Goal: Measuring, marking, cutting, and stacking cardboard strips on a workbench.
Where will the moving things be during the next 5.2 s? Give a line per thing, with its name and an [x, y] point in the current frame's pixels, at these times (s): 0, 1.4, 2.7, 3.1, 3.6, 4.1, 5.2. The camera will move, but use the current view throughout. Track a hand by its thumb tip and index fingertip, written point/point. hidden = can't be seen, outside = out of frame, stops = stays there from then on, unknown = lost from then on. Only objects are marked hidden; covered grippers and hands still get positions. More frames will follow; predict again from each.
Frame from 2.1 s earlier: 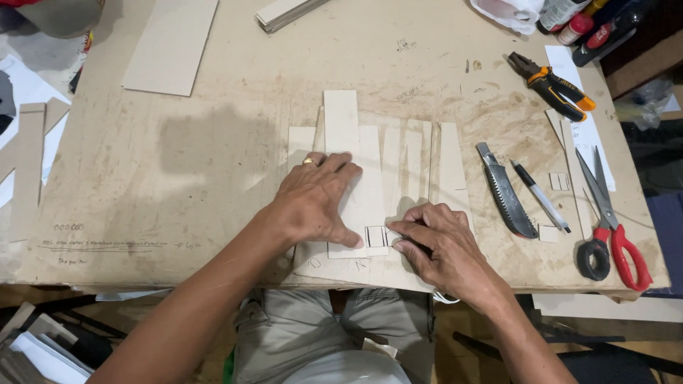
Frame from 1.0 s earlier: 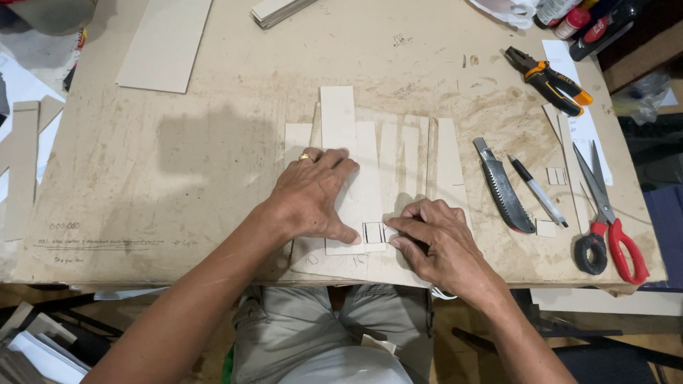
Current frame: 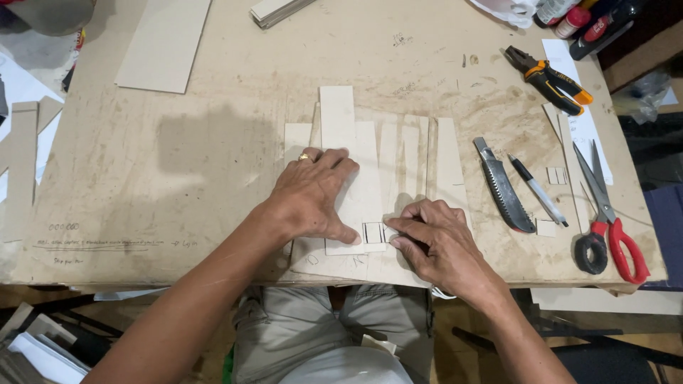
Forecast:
small cardboard gauge strip with black lines: [382, 233] [376, 130] stops
left hand: [350, 242]/[353, 175] [356, 245]/[357, 153] [359, 247]/[363, 159] [357, 245]/[364, 159] [357, 247]/[363, 160] [357, 252]/[362, 160] [361, 256]/[358, 152]
right hand: [396, 245]/[387, 229] [385, 135]/[378, 124] stops

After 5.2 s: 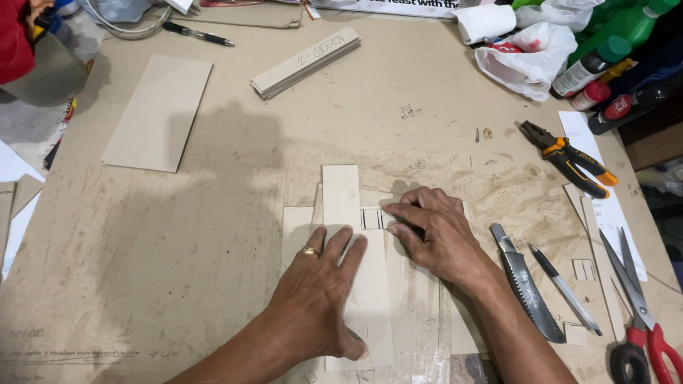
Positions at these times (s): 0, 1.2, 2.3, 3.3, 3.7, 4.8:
small cardboard gauge strip with black lines: [381, 219] [379, 218] [379, 220] [391, 344] stops
long plain cardboard guide strip: [343, 259] [342, 259] [342, 260] [342, 264] [343, 265] [344, 276]
left hand: [363, 361]/[361, 241] [363, 361]/[360, 239] [360, 355]/[366, 243] [361, 358]/[368, 251] [361, 357]/[367, 252] [358, 376]/[366, 261]
right hand: [391, 230]/[384, 210] [391, 230]/[383, 210] [392, 228]/[384, 209] [408, 362]/[394, 332] [404, 361]/[391, 332] [404, 359]/[397, 338]

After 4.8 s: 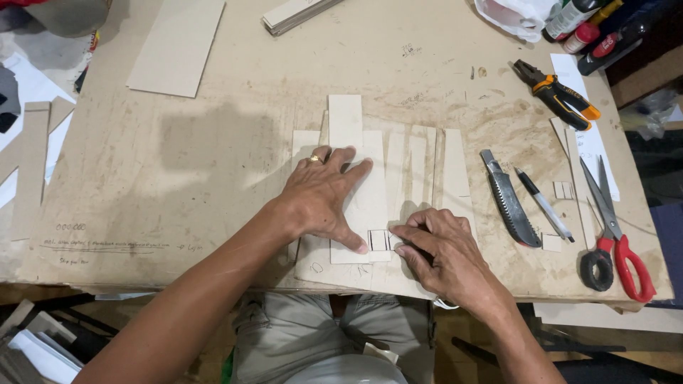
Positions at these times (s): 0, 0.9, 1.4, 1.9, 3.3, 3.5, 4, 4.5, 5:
small cardboard gauge strip with black lines: [387, 240] [387, 240] [388, 240] [390, 235] [381, 137] stops
right hand: [400, 252]/[394, 238] [400, 251]/[393, 236] [401, 251]/[393, 236] [404, 243]/[395, 225] [391, 145]/[385, 132] stops

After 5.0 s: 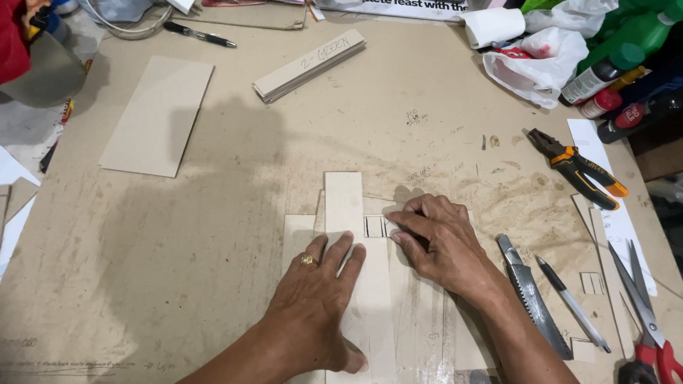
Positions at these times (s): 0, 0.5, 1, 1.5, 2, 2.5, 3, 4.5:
small cardboard gauge strip with black lines: [383, 226] [382, 226] [382, 227] [383, 227] [382, 226] [382, 227] [436, 191] [449, 205]
black and silver utility knife: [531, 297] [531, 297] [531, 297] [531, 297] [531, 297] [531, 297] hidden [412, 302]
long plain cardboard guide strip: [345, 270] [344, 270] [344, 270] [345, 271] [344, 269] [344, 270] [344, 272] [343, 284]
right hand: [395, 238]/[387, 218] [394, 238]/[387, 218] [394, 238]/[386, 219] [394, 238]/[387, 219] [394, 238]/[386, 219] [395, 238]/[387, 218] [448, 206]/[449, 181] [408, 332]/[419, 283]

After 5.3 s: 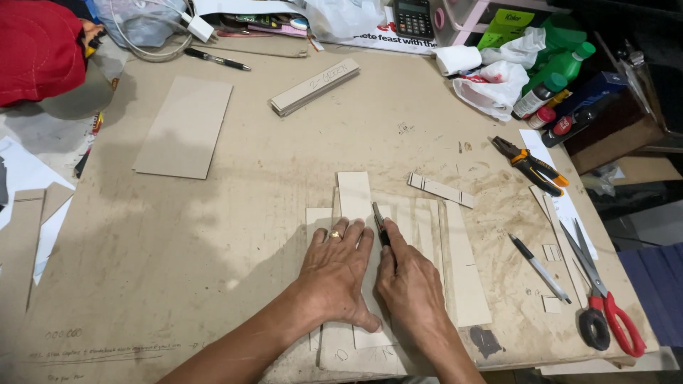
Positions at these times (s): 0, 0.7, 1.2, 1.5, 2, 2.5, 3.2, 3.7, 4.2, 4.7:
black and silver utility knife: [383, 233] [393, 303] [408, 380] [428, 316] [388, 236] [383, 232] [405, 379] [415, 286] [451, 262] [442, 267]
left hand: [378, 333]/[371, 230] [376, 334]/[370, 236] [378, 333]/[369, 240] [378, 332]/[372, 241] [378, 334]/[371, 235] [378, 335]/[371, 234] [379, 334]/[369, 245] [379, 336]/[371, 243] stops
right hand: [388, 252]/[390, 217] [398, 335]/[399, 289] outside/[413, 378] [429, 345]/[429, 305] [393, 256]/[392, 220] [387, 246]/[385, 216] outside/[410, 370] [419, 308]/[419, 268] [450, 273]/[454, 244] [443, 276]/[441, 248]

